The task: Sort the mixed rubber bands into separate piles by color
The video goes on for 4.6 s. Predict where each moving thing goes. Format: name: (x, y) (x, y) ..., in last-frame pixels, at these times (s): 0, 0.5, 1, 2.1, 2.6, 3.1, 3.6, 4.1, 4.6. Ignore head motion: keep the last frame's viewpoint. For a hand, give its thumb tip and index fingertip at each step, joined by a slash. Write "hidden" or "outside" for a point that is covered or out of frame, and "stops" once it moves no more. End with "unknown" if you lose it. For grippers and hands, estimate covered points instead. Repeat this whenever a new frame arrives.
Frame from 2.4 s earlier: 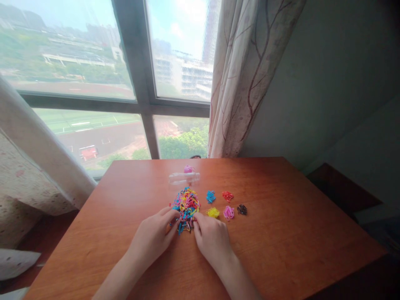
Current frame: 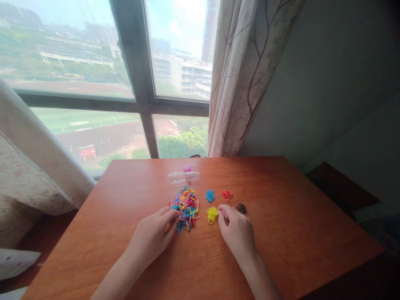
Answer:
red rubber band: (194, 223) (193, 224) (194, 225) (194, 224) (221, 203) (223, 194) hidden hidden hidden
left hand: (176, 221)/(180, 222) (182, 224)/(187, 225) (185, 222)/(187, 224) (180, 226)/(186, 226) (182, 229)/(188, 228) (178, 227)/(186, 227) (178, 229)/(186, 227) (181, 224)/(186, 225) (186, 218)/(189, 223)
right hand: (223, 213)/(218, 212) (200, 226)/(194, 229) (201, 229)/(195, 229) (201, 228)/(196, 229) (222, 206)/(219, 209) (227, 197)/(224, 200) (200, 232)/(195, 236) stops

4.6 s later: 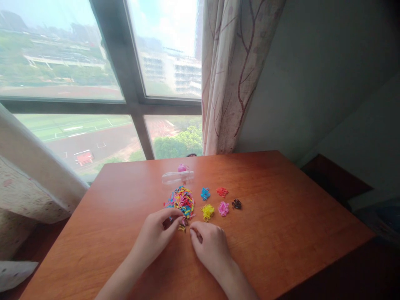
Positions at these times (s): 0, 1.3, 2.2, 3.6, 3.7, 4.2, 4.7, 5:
pink rubber band: hidden (187, 224) (219, 209) hidden hidden hidden hidden hidden
blue rubber band: hidden hidden hidden hidden hidden (177, 240) (177, 240) (177, 218)
left hand: (181, 218)/(184, 222) (180, 208)/(182, 209) (175, 218)/(178, 220) (170, 222)/(173, 227) (170, 225)/(172, 231) (166, 240)/(166, 242) (170, 240)/(172, 246) (174, 223)/(175, 227)
right hand: (196, 232)/(192, 236) (194, 228)/(189, 226) (221, 213)/(218, 215) (200, 223)/(196, 225) (194, 226)/(189, 229) (193, 231)/(189, 233) stops

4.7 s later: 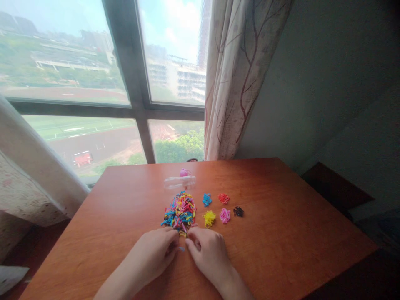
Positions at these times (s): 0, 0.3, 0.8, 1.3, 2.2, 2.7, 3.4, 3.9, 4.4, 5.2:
blue rubber band: (181, 248) (179, 224) (201, 199) (205, 195) hidden hidden hidden hidden hidden hidden
black rubber band: (187, 235) (187, 235) (185, 233) (185, 234) (188, 231) (240, 212) (239, 214) hidden hidden hidden
yellow rubber band: (182, 234) (182, 234) (182, 234) (182, 234) (182, 234) (182, 234) (182, 234) (182, 234) (184, 235) (205, 222)
left hand: (170, 246)/(173, 253) (175, 229)/(176, 233) (196, 200)/(197, 204) (201, 197)/(201, 198) (170, 217)/(171, 220) (169, 219)/(171, 220) (171, 220)/(172, 222) (169, 221)/(172, 222) (170, 223)/(173, 225) (173, 224)/(174, 229)
right hand: (190, 240)/(189, 242) (193, 239)/(190, 243) (191, 239)/(188, 241) (191, 238)/(188, 240) (194, 235)/(190, 236) (243, 213)/(242, 217) (244, 216)/(242, 219) (235, 221)/(233, 224) (190, 242)/(187, 240) (212, 225)/(208, 228)

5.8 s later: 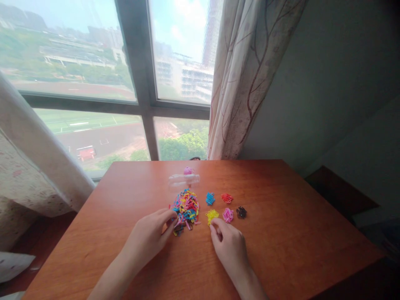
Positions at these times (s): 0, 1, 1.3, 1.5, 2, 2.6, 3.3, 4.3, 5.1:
blue rubber band: hidden hidden hidden hidden (172, 216) (167, 219) (184, 210) hidden hidden
left hand: (176, 221)/(176, 226) (166, 230)/(167, 236) (164, 229)/(166, 236) (164, 229)/(166, 236) (171, 219)/(176, 214) (173, 217)/(174, 219) (188, 211)/(191, 212) (185, 198)/(189, 197) (176, 211)/(178, 212)
right hand: (216, 226)/(211, 227) (202, 240)/(198, 243) (201, 240)/(197, 243) (201, 240)/(197, 243) (201, 239)/(197, 242) (201, 240)/(197, 243) (201, 240)/(197, 242) (200, 240)/(196, 244) (189, 236)/(185, 235)

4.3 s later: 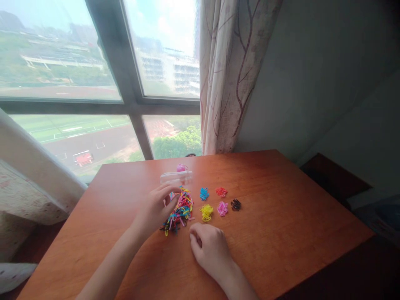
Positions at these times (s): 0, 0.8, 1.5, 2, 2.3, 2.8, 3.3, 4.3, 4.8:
black rubber band: hidden (178, 230) (183, 224) (186, 222) (216, 208) (235, 207) (234, 207) hidden hidden
left hand: (177, 196)/(181, 195) (168, 210)/(171, 210) (172, 215)/(174, 213) (172, 221)/(178, 221) (172, 220)/(177, 221) (172, 221)/(177, 221) (171, 223)/(175, 226) (156, 230)/(158, 236) (159, 222)/(161, 227)
right hand: (195, 236)/(192, 240) (184, 232)/(180, 232) (188, 229)/(184, 228) (191, 226)/(187, 227) (220, 212)/(219, 212) (239, 209)/(238, 209) (236, 209)/(235, 211) (197, 234)/(195, 239) (197, 234)/(194, 239)

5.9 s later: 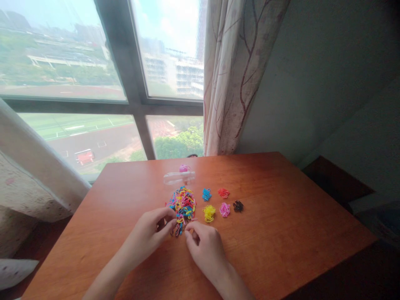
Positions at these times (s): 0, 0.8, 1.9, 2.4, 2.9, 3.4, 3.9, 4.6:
yellow rubber band: (179, 220) (209, 214) hidden hidden hidden hidden hidden hidden
blue rubber band: (181, 229) hidden (181, 230) (181, 228) (183, 227) (183, 228) (192, 220) (208, 193)
left hand: (177, 221)/(177, 228) (202, 217)/(205, 219) (172, 219)/(173, 223) (173, 220)/(175, 225) (176, 226)/(182, 225) (174, 228)/(181, 228) (173, 225)/(180, 226) (173, 225)/(178, 228)
right hand: (189, 233)/(185, 235) (193, 248)/(188, 253) (185, 236)/(184, 236) (187, 232)/(184, 233) (188, 231)/(184, 232) (188, 230)/(185, 232) (198, 223)/(195, 226) (213, 194)/(210, 193)

